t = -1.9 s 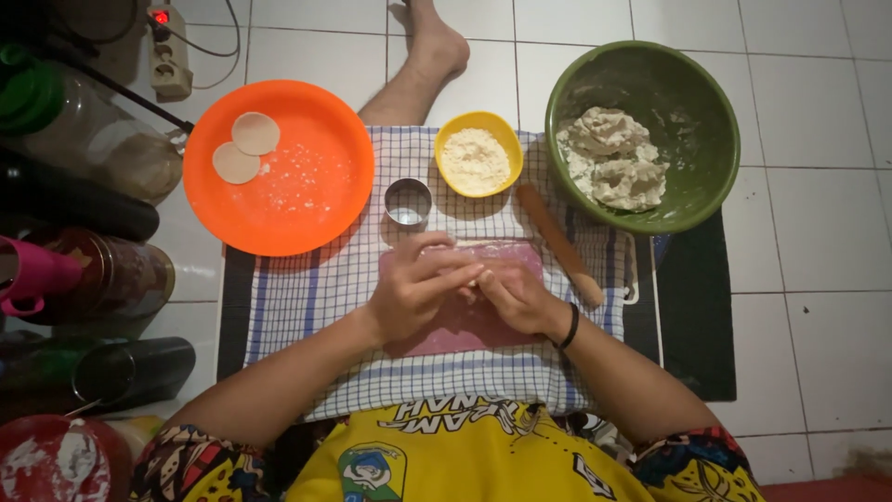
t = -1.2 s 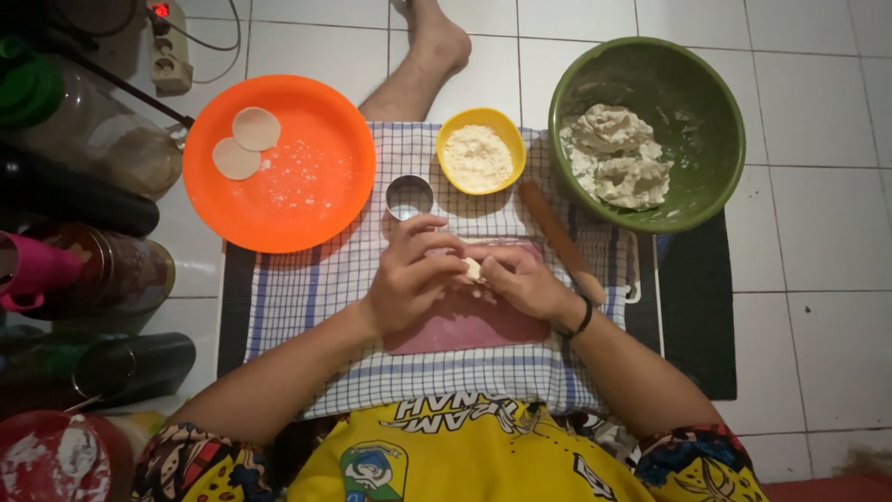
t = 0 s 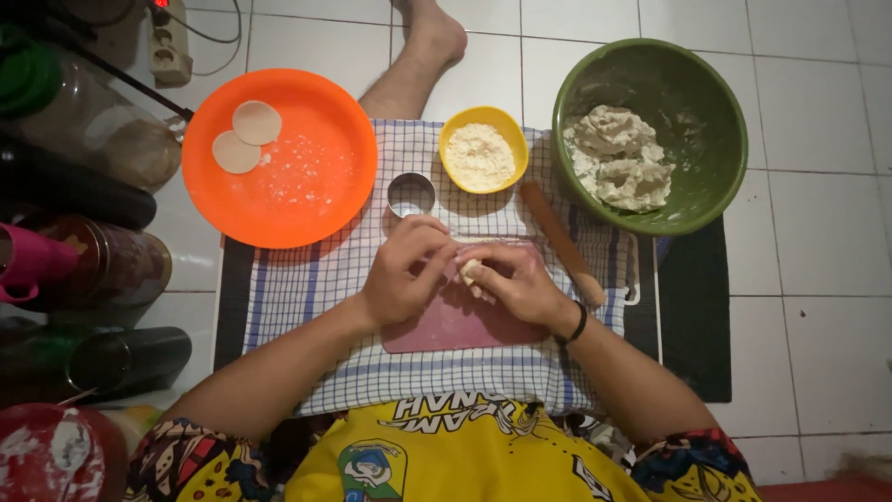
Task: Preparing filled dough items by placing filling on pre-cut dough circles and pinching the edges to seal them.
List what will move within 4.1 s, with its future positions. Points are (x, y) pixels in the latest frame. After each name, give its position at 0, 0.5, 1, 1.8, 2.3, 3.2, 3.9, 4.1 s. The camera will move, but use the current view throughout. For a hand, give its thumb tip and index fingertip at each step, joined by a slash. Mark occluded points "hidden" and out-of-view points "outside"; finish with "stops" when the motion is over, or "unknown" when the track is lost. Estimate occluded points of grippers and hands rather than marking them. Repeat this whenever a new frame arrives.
right hand: (468, 265)/(454, 263) (461, 297)/(452, 255) (468, 283)/(454, 257) (465, 284)/(455, 264) (463, 284)/(451, 274) (465, 283)/(455, 269) (465, 274)/(450, 269) (455, 297)/(454, 268)

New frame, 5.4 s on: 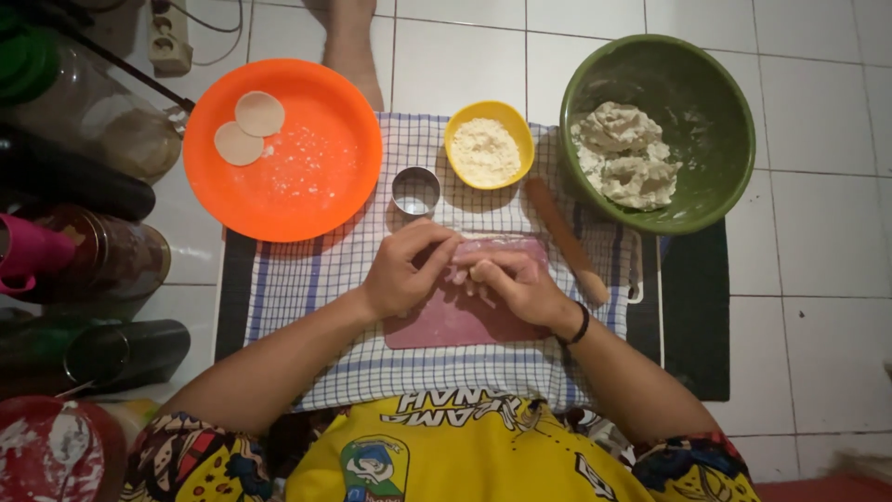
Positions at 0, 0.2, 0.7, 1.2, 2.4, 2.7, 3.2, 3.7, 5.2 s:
small piece of white dough: (478, 272) (477, 271) hidden hidden hidden hidden (471, 252) (476, 260) (465, 271)
left hand: (455, 242)/(460, 245) (455, 241)/(461, 245) (455, 241)/(461, 244) (457, 241)/(461, 244) (454, 240)/(459, 241) (456, 240)/(462, 242) (462, 239)/(468, 235) (479, 287)/(477, 245) (473, 273)/(453, 276)
right hand: (475, 263)/(453, 261) (469, 280)/(452, 253) (470, 278)/(457, 283) (469, 280)/(454, 276) (475, 273)/(458, 274) (468, 272)/(449, 263) (479, 262)/(464, 218) (479, 264)/(468, 223) (461, 289)/(463, 281)

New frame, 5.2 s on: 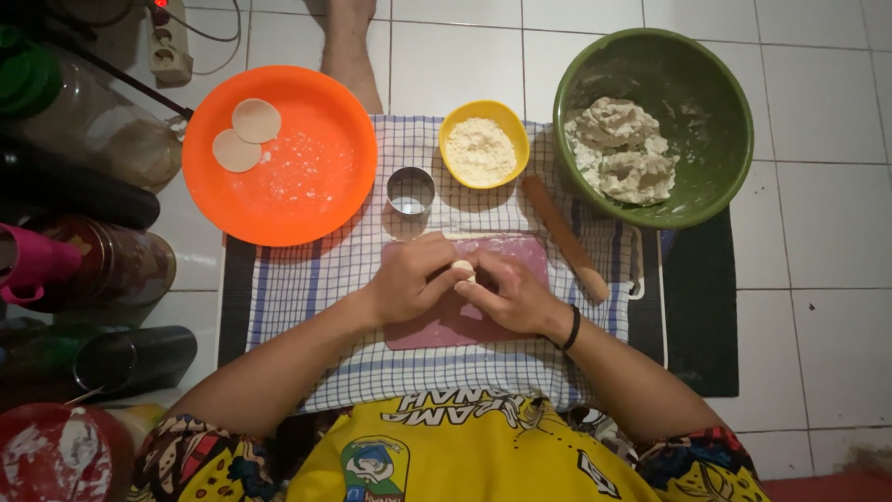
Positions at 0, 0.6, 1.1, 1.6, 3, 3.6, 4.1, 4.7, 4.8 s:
small piece of white dough: (463, 271) (464, 270) (470, 256) (470, 254) (483, 261) (480, 244) (467, 267) stops
left hand: (469, 272)/(450, 276) (470, 272)/(452, 285) (458, 251)/(457, 268) (464, 255)/(464, 258) (453, 243)/(453, 261) (456, 243)/(465, 235) (467, 258)/(462, 253) (463, 262)/(461, 261) (464, 262)/(460, 262)
right hand: (460, 289)/(462, 280) (465, 281)/(462, 286) (465, 267)/(463, 268) (463, 270)/(453, 238) (465, 269)/(460, 265) (481, 245)/(471, 225) (462, 269)/(452, 242) (454, 274)/(450, 255) (456, 275)/(458, 280)

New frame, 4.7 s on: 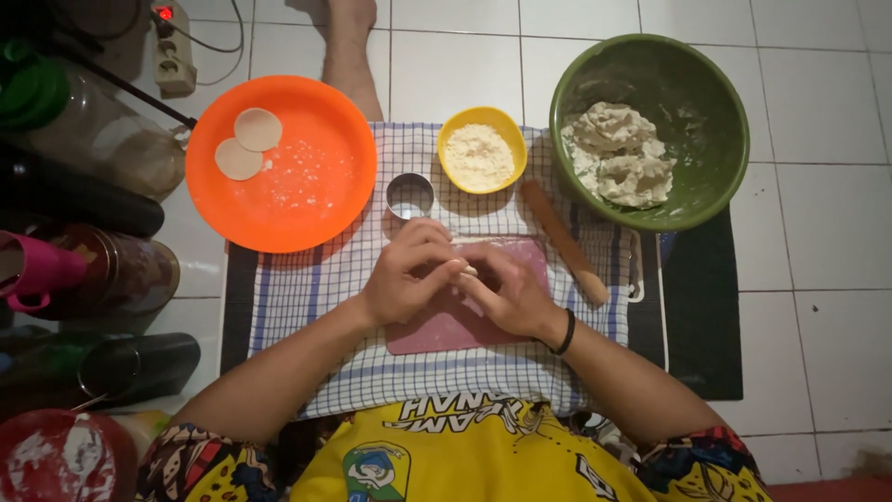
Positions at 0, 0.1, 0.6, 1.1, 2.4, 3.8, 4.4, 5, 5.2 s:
left hand: (463, 266)/(460, 265) (463, 266)/(459, 266) (463, 277)/(462, 285) (462, 278)/(456, 289) (467, 279)/(447, 284) (464, 271)/(453, 280) (467, 269)/(455, 261) stops
right hand: (454, 278)/(450, 259) (456, 279)/(458, 284) (460, 289)/(473, 305) (452, 292)/(476, 303) (457, 310)/(464, 293) (454, 296)/(478, 297) (476, 264)/(474, 286) (467, 276)/(474, 292) (461, 271)/(463, 276)

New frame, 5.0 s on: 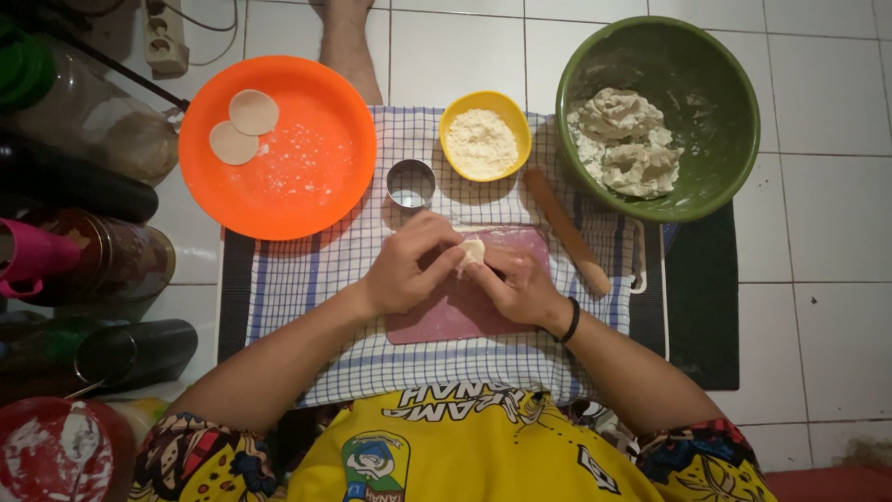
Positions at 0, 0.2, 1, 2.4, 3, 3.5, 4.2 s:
left hand: (464, 252)/(465, 250) (460, 250)/(462, 249) (467, 261)/(463, 241) (465, 256)/(457, 248) (465, 254)/(459, 249) (464, 255)/(458, 250) (472, 268)/(474, 234)
right hand: (468, 267)/(475, 283) (462, 262)/(464, 267) (470, 259)/(466, 237) (459, 262)/(459, 244) (456, 264)/(466, 254) (454, 265)/(453, 253) (466, 257)/(474, 276)

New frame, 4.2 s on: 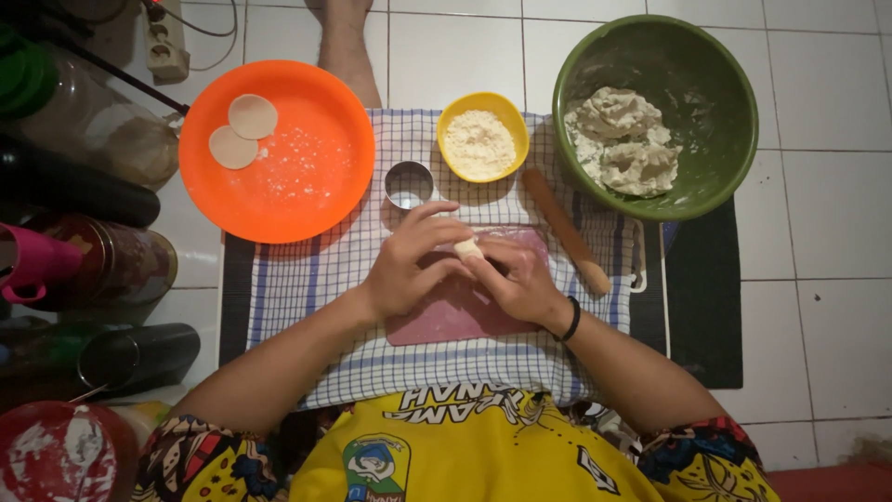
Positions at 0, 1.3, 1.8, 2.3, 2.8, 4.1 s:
left hand: (471, 267)/(473, 233) (463, 257)/(464, 249) (473, 264)/(469, 224) (476, 266)/(472, 232) (467, 253)/(468, 230) (469, 242)/(463, 233)
right hand: (466, 256)/(474, 275) (467, 269)/(465, 282) (470, 255)/(468, 269) (471, 259)/(465, 262) (464, 256)/(468, 224) (461, 246)/(454, 237)

